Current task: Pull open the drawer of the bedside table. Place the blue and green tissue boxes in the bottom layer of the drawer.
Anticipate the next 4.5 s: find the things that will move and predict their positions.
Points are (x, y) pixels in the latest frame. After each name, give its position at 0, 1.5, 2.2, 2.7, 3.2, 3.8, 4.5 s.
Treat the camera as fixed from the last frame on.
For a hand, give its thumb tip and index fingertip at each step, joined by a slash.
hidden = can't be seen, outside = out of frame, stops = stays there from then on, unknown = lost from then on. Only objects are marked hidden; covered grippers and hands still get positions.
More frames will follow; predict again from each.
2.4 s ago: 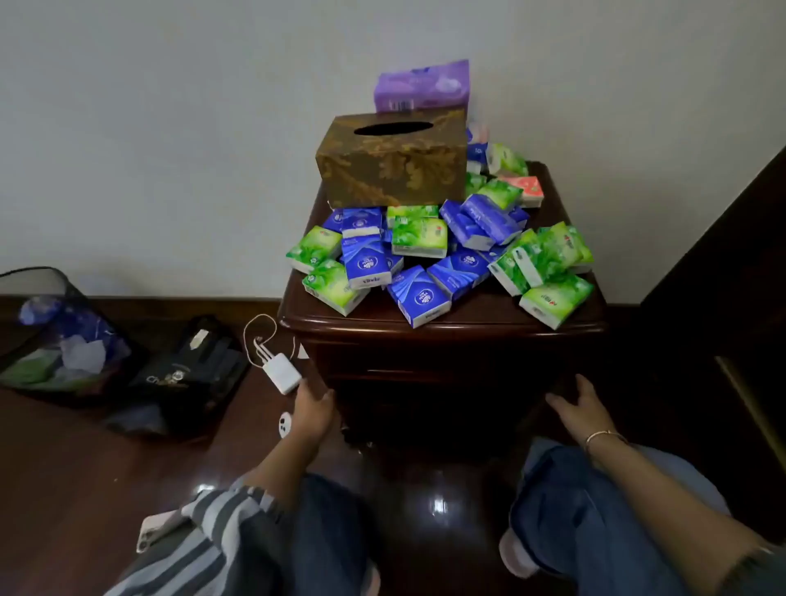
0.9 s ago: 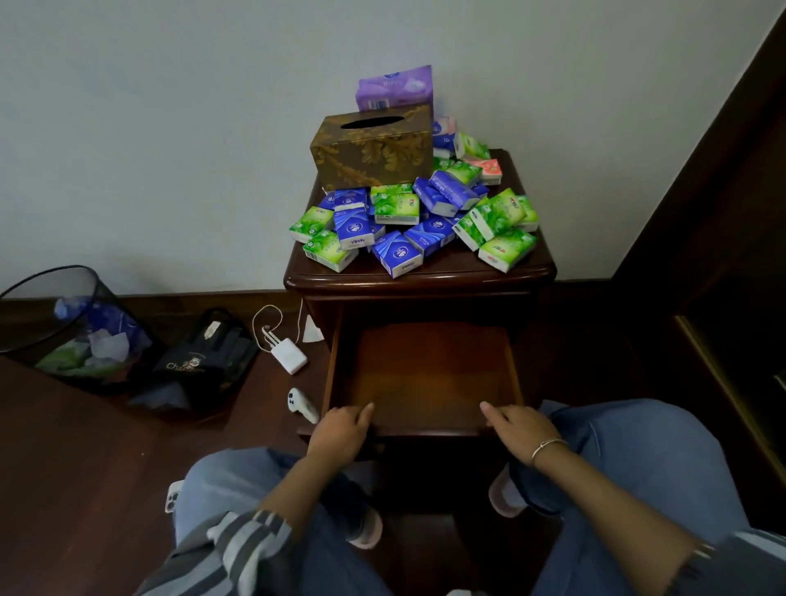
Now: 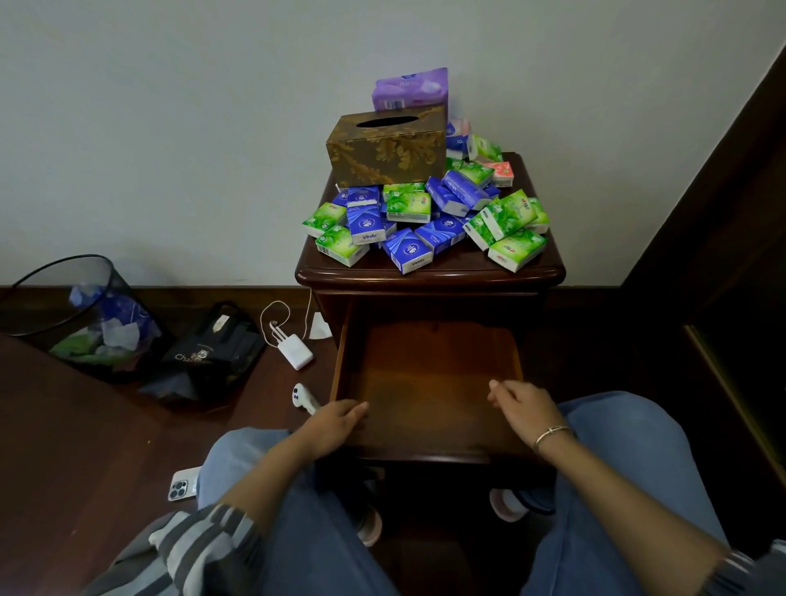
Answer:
blue tissue packs: (388, 238) (363, 244) (260, 298) (255, 302) (264, 302) (265, 305) (284, 294)
left hand: (366, 403)/(370, 418) (343, 233)/(366, 232) (260, 277)/(261, 290) (255, 282)/(254, 290) (261, 282)/(264, 290) (269, 284)/(268, 292) (284, 275)/(284, 282)
right hand: (492, 381)/(488, 403) (368, 267)/(376, 238) (310, 236)/(320, 202) (310, 233)/(309, 213) (335, 263)/(307, 226) (322, 256)/(317, 212) (323, 266)/(334, 225)

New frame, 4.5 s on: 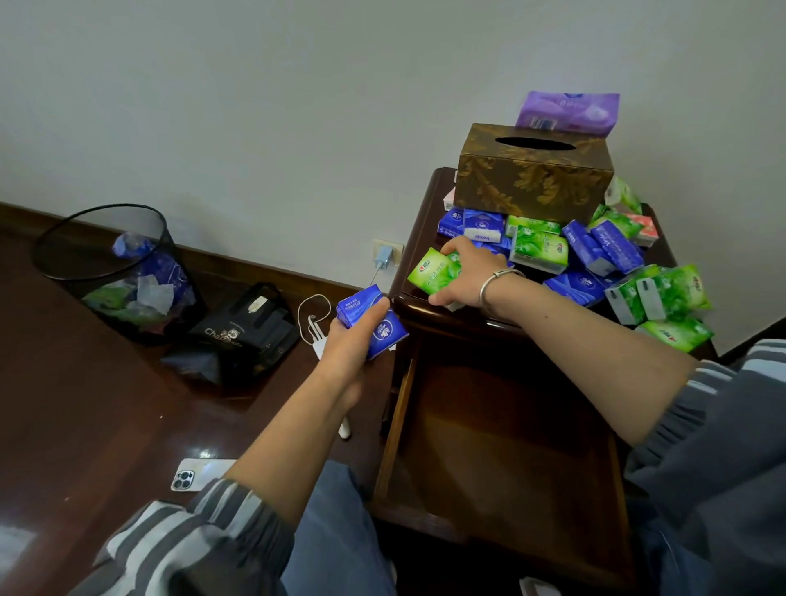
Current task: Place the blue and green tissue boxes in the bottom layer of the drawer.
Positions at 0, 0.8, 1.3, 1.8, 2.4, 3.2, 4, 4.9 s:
blue tissue packs: (372, 321) (347, 370) (353, 401) (355, 403) (355, 403) (356, 402) (428, 461) (412, 480)
green tissue packs: (436, 273) (444, 286) (431, 449) (420, 447) (421, 437) (429, 436) (418, 429) (418, 429)
left hand: (387, 305)/(375, 306) (362, 354)/(346, 352) (370, 383)/(351, 386) (369, 384)/(350, 387) (368, 384)/(347, 387) (369, 383)/(346, 386) (455, 460)/(418, 438) (394, 447)/(412, 439)
right hand: (429, 300)/(446, 251) (439, 318)/(456, 262) (416, 459)/(422, 454) (428, 452)/(432, 452) (417, 426)/(439, 423) (443, 433)/(454, 428) (446, 423)/(434, 428) (420, 481)/(416, 477)

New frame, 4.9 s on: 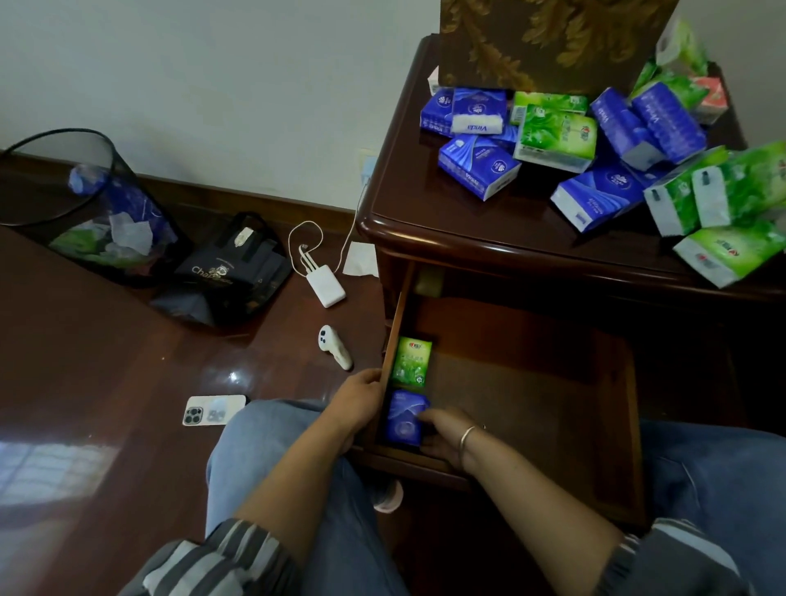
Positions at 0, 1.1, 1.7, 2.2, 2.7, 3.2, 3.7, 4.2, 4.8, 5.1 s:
green tissue packs: (710, 190) (710, 190) (721, 181) (686, 191) (670, 198) (509, 178) (484, 220) (490, 218) (361, 350) (356, 356)
blue tissue packs: (648, 125) (648, 125) (648, 125) (648, 125) (648, 125) (648, 125) (643, 111) (673, 88) (514, 410) (475, 397)
left hand: (381, 389)/(401, 379) (372, 358)/(374, 349) outside/(772, 116) (750, 211)/(736, 145) (724, 216)/(714, 159) (604, 150)/(553, 137) (533, 192)/(525, 186) (525, 194)/(503, 190) (382, 341)/(383, 333) (368, 341)/(368, 337)
right hand: (414, 419)/(410, 414) (449, 370)/(450, 359) (732, 229)/(752, 218) (738, 229)/(743, 218) (740, 230)/(730, 226) (759, 214)/(766, 217) (608, 120)/(707, 67) (649, 118)/(697, 87) (508, 424)/(518, 395) (462, 411)/(492, 375)

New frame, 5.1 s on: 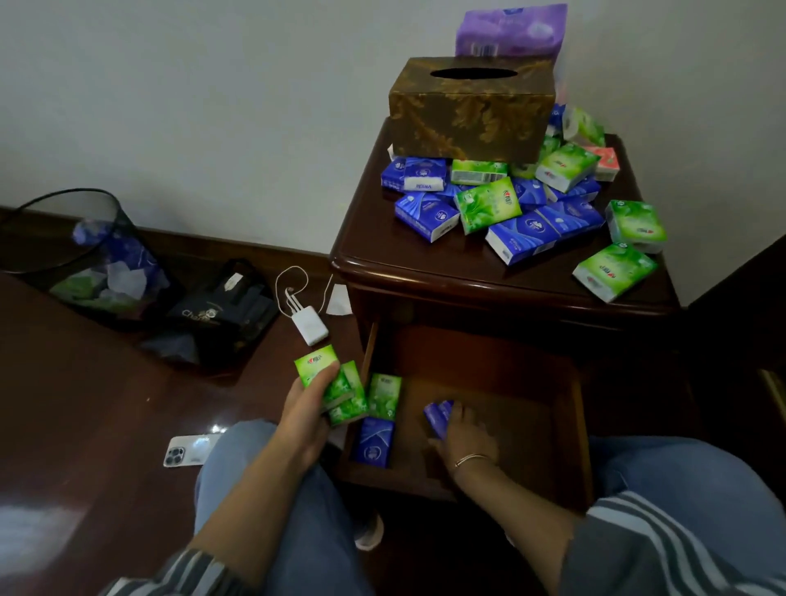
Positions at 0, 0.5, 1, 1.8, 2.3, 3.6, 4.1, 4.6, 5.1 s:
green tissue packs: (332, 385) (341, 379) (342, 381) (397, 422) (428, 397) (413, 402) stops
blue tissue packs: (441, 418) (428, 447) (408, 444) stops
blue tissue packs: (544, 230) (544, 230) (544, 230) (544, 230) (544, 230) (544, 230) (544, 230) (562, 224) (581, 207)
left hand: (339, 365)/(340, 363) (345, 356)/(346, 353) (343, 358)/(345, 356) (413, 421)/(383, 376) (369, 394)/(364, 395) (368, 398)/(365, 396) (461, 290)/(462, 282) (540, 258)/(518, 220) (579, 223)/(556, 168)
right hand: (430, 433)/(458, 398) (430, 460)/(439, 441) (405, 444)/(423, 410) (389, 402)/(388, 395) (427, 380)/(429, 380) (440, 372)/(425, 383) (654, 277)/(679, 253) (648, 279)/(663, 256) (650, 278)/(662, 255)

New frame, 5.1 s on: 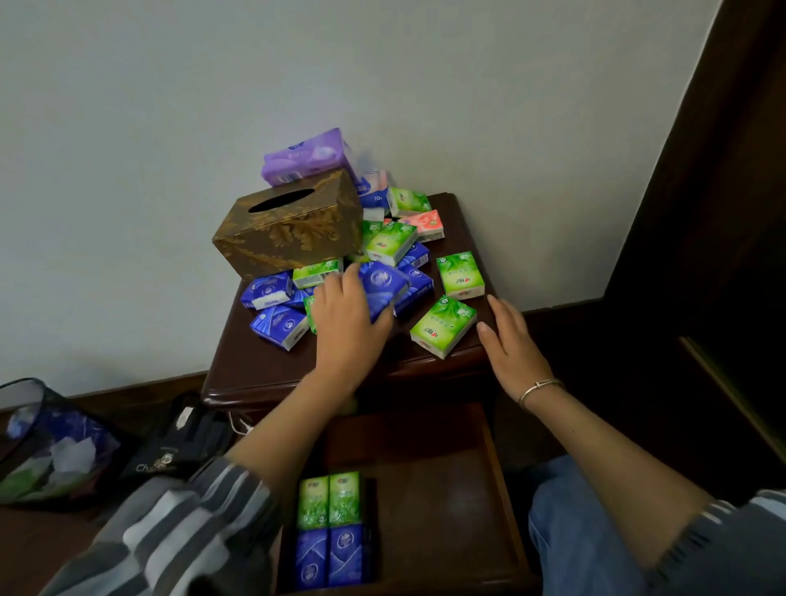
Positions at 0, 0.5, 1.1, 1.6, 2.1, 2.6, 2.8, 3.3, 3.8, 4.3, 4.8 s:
blue tissue packs: (387, 286) (412, 277) (241, 337) (253, 343) (253, 343) (251, 345) (251, 345) (250, 345) (213, 457) (403, 504) (403, 556)
green tissue pack: (311, 313) (311, 313) (311, 313) (323, 311) (363, 329) (362, 330) (362, 330) (371, 336) (358, 407) (439, 436) (454, 428)
green tissue pack: (443, 326) (443, 326) (443, 326) (443, 326) (443, 326) (437, 327) (381, 316) (364, 320) (363, 393) (441, 425) (457, 418)
left hand: (389, 300)/(355, 262) (415, 307)/(384, 254) (269, 354)/(226, 347) (272, 360)/(234, 349) (274, 359)/(233, 346) (273, 360)/(232, 346) (275, 359)/(233, 345) (272, 359)/(232, 344) (241, 469)/(207, 462) (419, 522)/(375, 500) (421, 514)/(408, 472)
right hand: (481, 319)/(491, 293) (482, 320)/(490, 292) (492, 311)/(494, 290) (331, 332)/(321, 284) (402, 317)/(344, 290) (420, 343)/(447, 291) (373, 349)/(368, 283) (355, 348)/(380, 283) (357, 432)/(364, 354) (423, 442)/(448, 402) (446, 435)/(462, 398)

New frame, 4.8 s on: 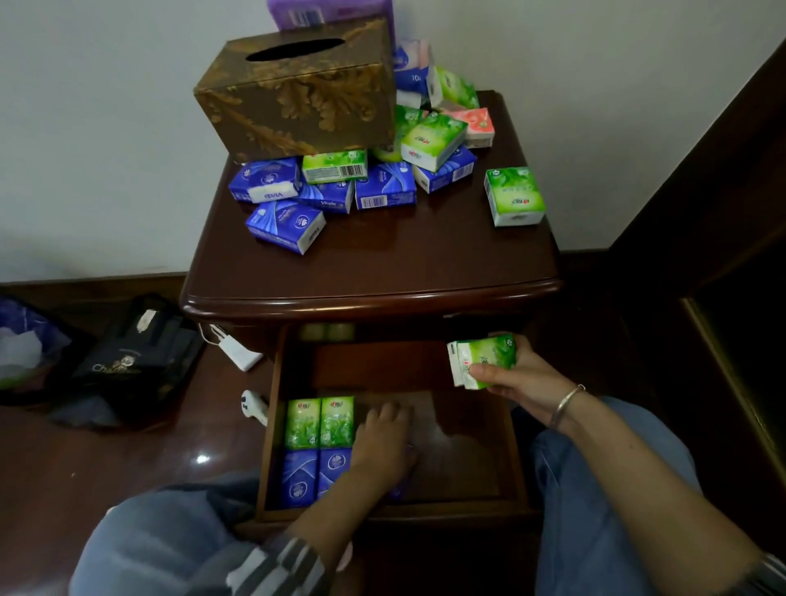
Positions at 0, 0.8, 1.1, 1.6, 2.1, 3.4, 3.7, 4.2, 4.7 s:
blue tissue packs: (395, 482) (394, 473) (379, 473) stops
green tissue pack: (475, 369) (447, 402) (434, 414) (374, 420) (369, 422) hidden hidden hidden hidden
green tissue pack: (484, 359) (453, 392) (439, 404) (374, 412) (369, 415) stops
blue tissue pack: (286, 226) (286, 226) (286, 226) (286, 226) (286, 226) (286, 226) (286, 226) (309, 226) (311, 260)
blue tissue pack: (271, 179) (271, 179) (271, 179) (271, 179) (271, 179) (271, 179) (271, 179) (277, 178) (295, 208)
left hand: (419, 446)/(406, 403) (408, 458)/(383, 436) (388, 451)/(373, 406) (290, 426)/(282, 438) (286, 413)/(277, 431) (257, 388)/(263, 385) (274, 257)/(250, 225) (328, 223)/(282, 183) (333, 252)/(300, 213)
right hand: (472, 376)/(482, 337) (436, 419)/(454, 362) (422, 435)/(437, 371) (362, 438)/(370, 383) (369, 384)/(376, 390) (454, 324)/(445, 308) (459, 231)/(486, 169) (458, 239)/(487, 194) (464, 241)/(484, 206)

